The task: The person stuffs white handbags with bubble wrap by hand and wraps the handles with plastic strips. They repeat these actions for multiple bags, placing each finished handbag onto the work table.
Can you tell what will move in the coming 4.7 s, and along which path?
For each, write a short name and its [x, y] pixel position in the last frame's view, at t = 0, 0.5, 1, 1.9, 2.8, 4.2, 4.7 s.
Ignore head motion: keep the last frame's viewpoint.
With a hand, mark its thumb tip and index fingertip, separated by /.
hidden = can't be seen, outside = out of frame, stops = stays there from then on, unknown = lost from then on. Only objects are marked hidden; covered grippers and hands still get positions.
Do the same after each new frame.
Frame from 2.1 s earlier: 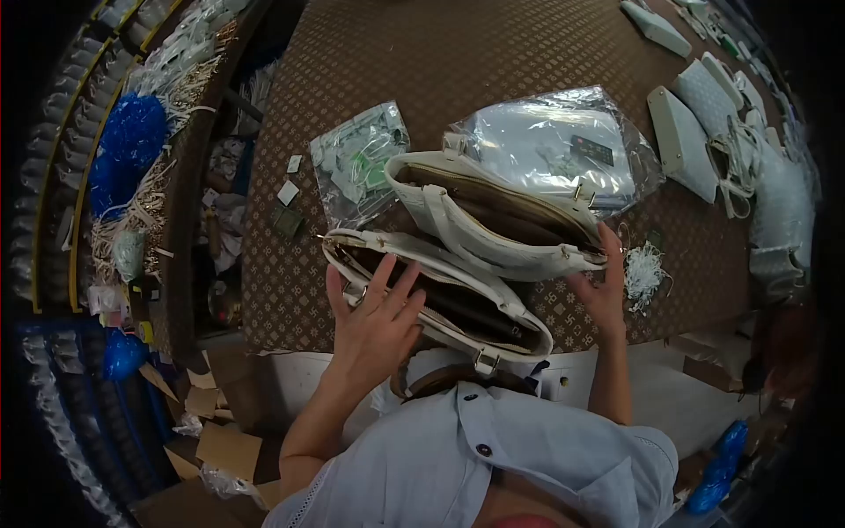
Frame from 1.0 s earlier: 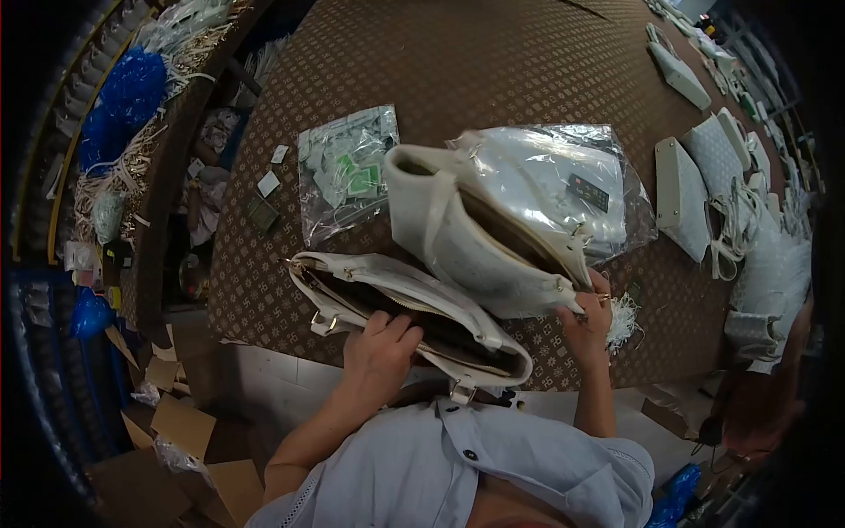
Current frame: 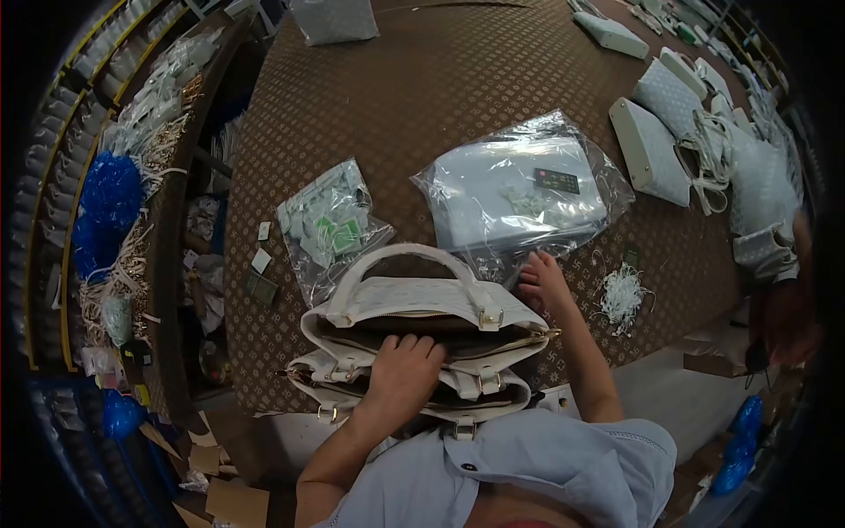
white handbag: [425, 327] [422, 318] [472, 220] [472, 245] stops
bubble wrap sheet: hidden hidden hidden hidden [754, 185] [684, 155] [657, 211]
bubble wrap sheet: hidden hidden hidden hidden [755, 184] [691, 147] [657, 155]
pack of clear plastic bags: [519, 194] [521, 164] [540, 158] stops
left hand: [430, 369]/[435, 360] [424, 369]/[443, 346] [489, 270]/[490, 246] [574, 411]/[605, 389] [697, 247]/[690, 232] [661, 202]/[635, 185] [672, 287]/[645, 261]
right hand: [531, 254]/[533, 253] [520, 206]/[525, 201] [531, 319]/[535, 301] [602, 315]/[603, 305] [725, 212]/[725, 210] [721, 208]/[723, 198] [705, 211]/[703, 194]

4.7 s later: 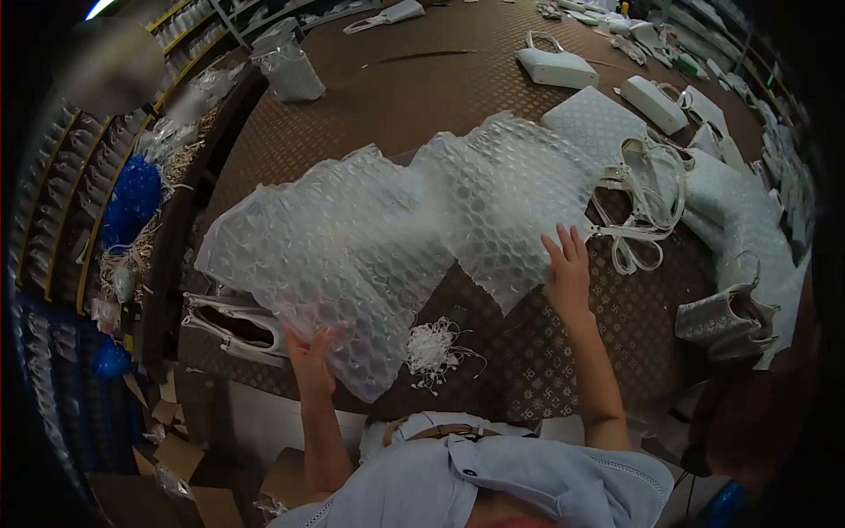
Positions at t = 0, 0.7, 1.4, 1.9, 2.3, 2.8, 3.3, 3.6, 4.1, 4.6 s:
white handbag: [273, 273] [273, 273] [273, 273] [273, 273] [273, 273] [273, 273] [273, 273] [273, 273] [273, 273] [297, 300]
bubble wrap sheet: [330, 257] [300, 287] [231, 279] [173, 352] [212, 316] [153, 263] [108, 215] [129, 211] [189, 179] [234, 213]
bunch of white tag strings: [432, 350] [432, 350] [432, 350] [455, 337] [477, 336] stops
left hand: [327, 330]/[298, 298] [255, 363]/[253, 323] [238, 366]/[224, 340] [191, 414]/[173, 397] [198, 382]/[190, 353] [157, 317]/[174, 282] [102, 240]/[106, 225] [123, 242]/[133, 237] [162, 238]/[180, 234] [204, 285]/[220, 276]
right hand: [555, 265]/[546, 242] [411, 349]/[489, 348] [376, 396]/[385, 373] [416, 340]/[418, 320] [305, 363]/[327, 307] [174, 293]/[174, 242] [118, 292]/[87, 268] [165, 263]/[218, 212] [213, 217]/[234, 198] [262, 235]/[274, 230]

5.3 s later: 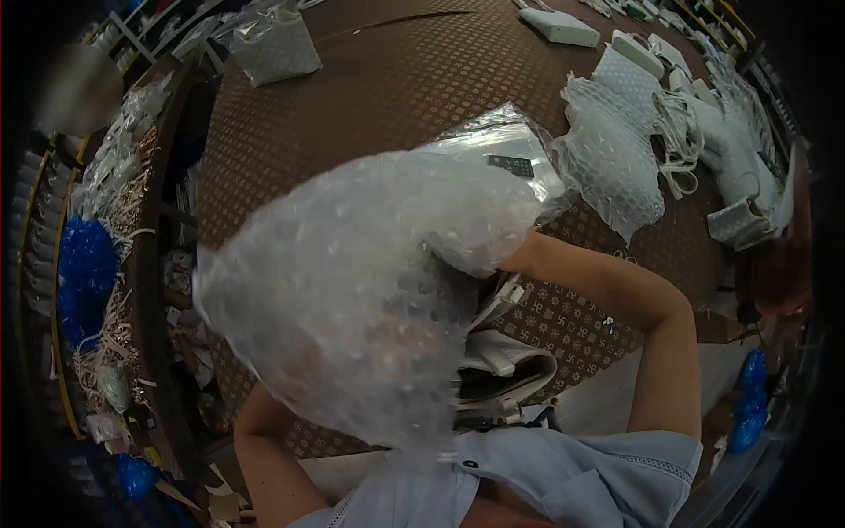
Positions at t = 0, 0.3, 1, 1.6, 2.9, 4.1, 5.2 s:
white handbag: [491, 301] [491, 306] [481, 304] [468, 317] [446, 305] [435, 311] [437, 320]
bubble wrap sheet: [363, 284] [384, 259] [407, 211] [426, 213] [454, 202] [420, 242] [367, 309]
left hand: [280, 382]/[281, 309] [279, 400]/[277, 268] [331, 237]/[328, 223] [376, 317]/[361, 231] [391, 259]/[391, 218] [396, 260]/[402, 241] [364, 294]/[370, 267]
right hand: [449, 252]/[432, 231] [463, 247]/[450, 226] [571, 304]/[563, 289] [415, 279]/[415, 251] [414, 269]/[388, 253] [475, 256]/[454, 240] [418, 328]/[360, 280]

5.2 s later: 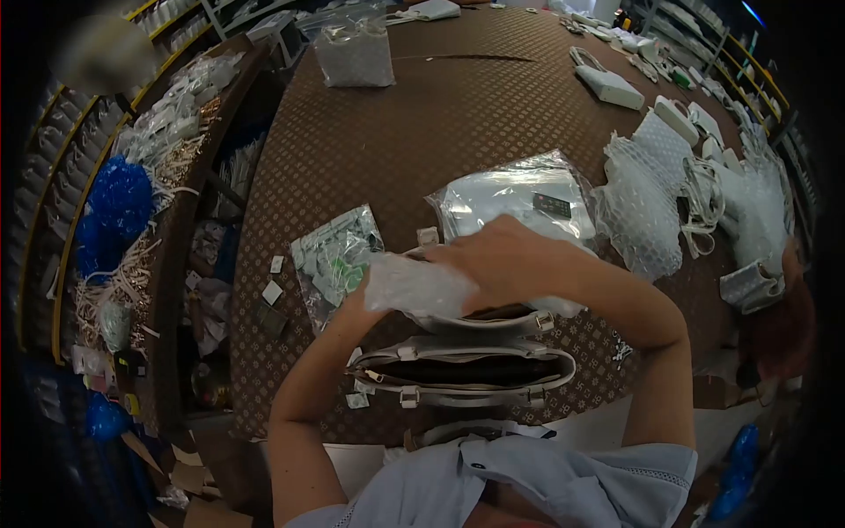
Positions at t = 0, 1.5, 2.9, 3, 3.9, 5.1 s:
white handbag: [475, 317] [476, 291] [493, 285] stops
bubble wrap sheet: [425, 286] [474, 294] [478, 297] [480, 297] [486, 297] [498, 279]
left hand: [420, 277]/[429, 257] [428, 299]/[429, 274] [457, 293]/[455, 278] [484, 305]/[485, 291] [486, 325]/[476, 305] [355, 320]/[349, 283]
right hand: [475, 303]/[432, 254] [522, 315]/[504, 285] [516, 309]/[511, 297] [510, 309]/[507, 298] [507, 303]/[510, 289] [620, 295]/[613, 281]

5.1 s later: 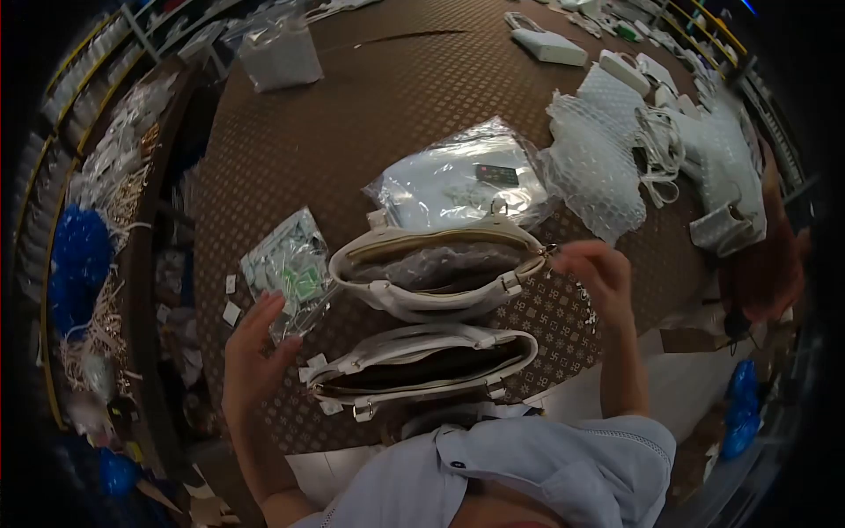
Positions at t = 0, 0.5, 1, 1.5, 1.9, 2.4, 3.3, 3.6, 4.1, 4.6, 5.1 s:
white handbag: [436, 268] [436, 268] [436, 268] [436, 268] [436, 268] [436, 268] [436, 268] [436, 268] [436, 268] [436, 268] [474, 308]
bubble wrap sheet: [593, 165] [593, 165] [593, 165] [593, 164] [595, 166] [604, 168] [393, 234] [407, 203] [398, 196] [381, 110] [421, 218]
left hand: [293, 335]/[280, 299] [413, 422]/[400, 397] [421, 433]/[422, 420] [385, 395]/[373, 384] [343, 388]/[335, 378] [329, 380]/[323, 369] [221, 180]/[266, 157] [238, 229]/[269, 186] [240, 186]/[225, 99] [363, 270]/[362, 255] [378, 232]/[427, 241]
right hand: [572, 267]/[562, 252] [491, 375]/[482, 365] [609, 236]/[606, 228] [562, 223]/[571, 209] [573, 231]/[583, 210] [590, 206]/[594, 206] [581, 224]/[573, 205] [545, 119]/[537, 125] [551, 139]/[499, 52] [567, 184]/[528, 130] [451, 273]/[431, 247]

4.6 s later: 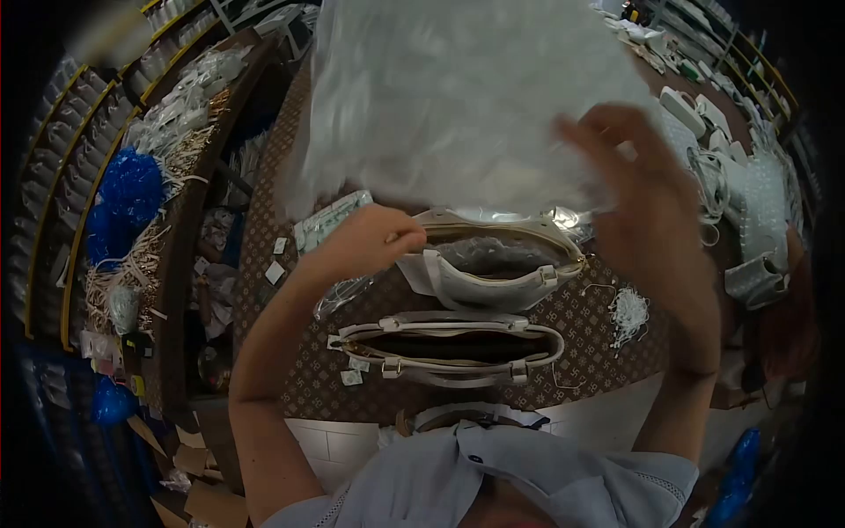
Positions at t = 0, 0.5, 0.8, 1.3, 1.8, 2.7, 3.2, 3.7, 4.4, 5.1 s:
white handbag: [488, 264] [511, 296] [517, 296] [481, 280] [481, 280] [481, 280] [488, 283] [491, 288] [488, 294] [486, 286]
bubble wrap sheet: [456, 106] [476, 205] [486, 199] [475, 214] [477, 198] [484, 187] [496, 225] [485, 217] [493, 236] [479, 223]
left hand: [419, 239]/[419, 228] [438, 208]/[479, 226] [434, 212]/[463, 220] [425, 249]/[437, 230] [434, 219]/[428, 208] [442, 253]/[436, 229] [446, 251]/[460, 215] [437, 252]/[444, 224] [461, 238]/[475, 230] [413, 278]/[426, 248]
right hand: [601, 174]/[572, 124] [495, 260]/[482, 233] [495, 268]/[483, 257] [472, 293]/[449, 280] [457, 256]/[459, 267] [446, 254]/[443, 246] [521, 303]/[518, 304] [441, 282]/[430, 282] [509, 299]/[526, 304] [446, 286]/[441, 290]

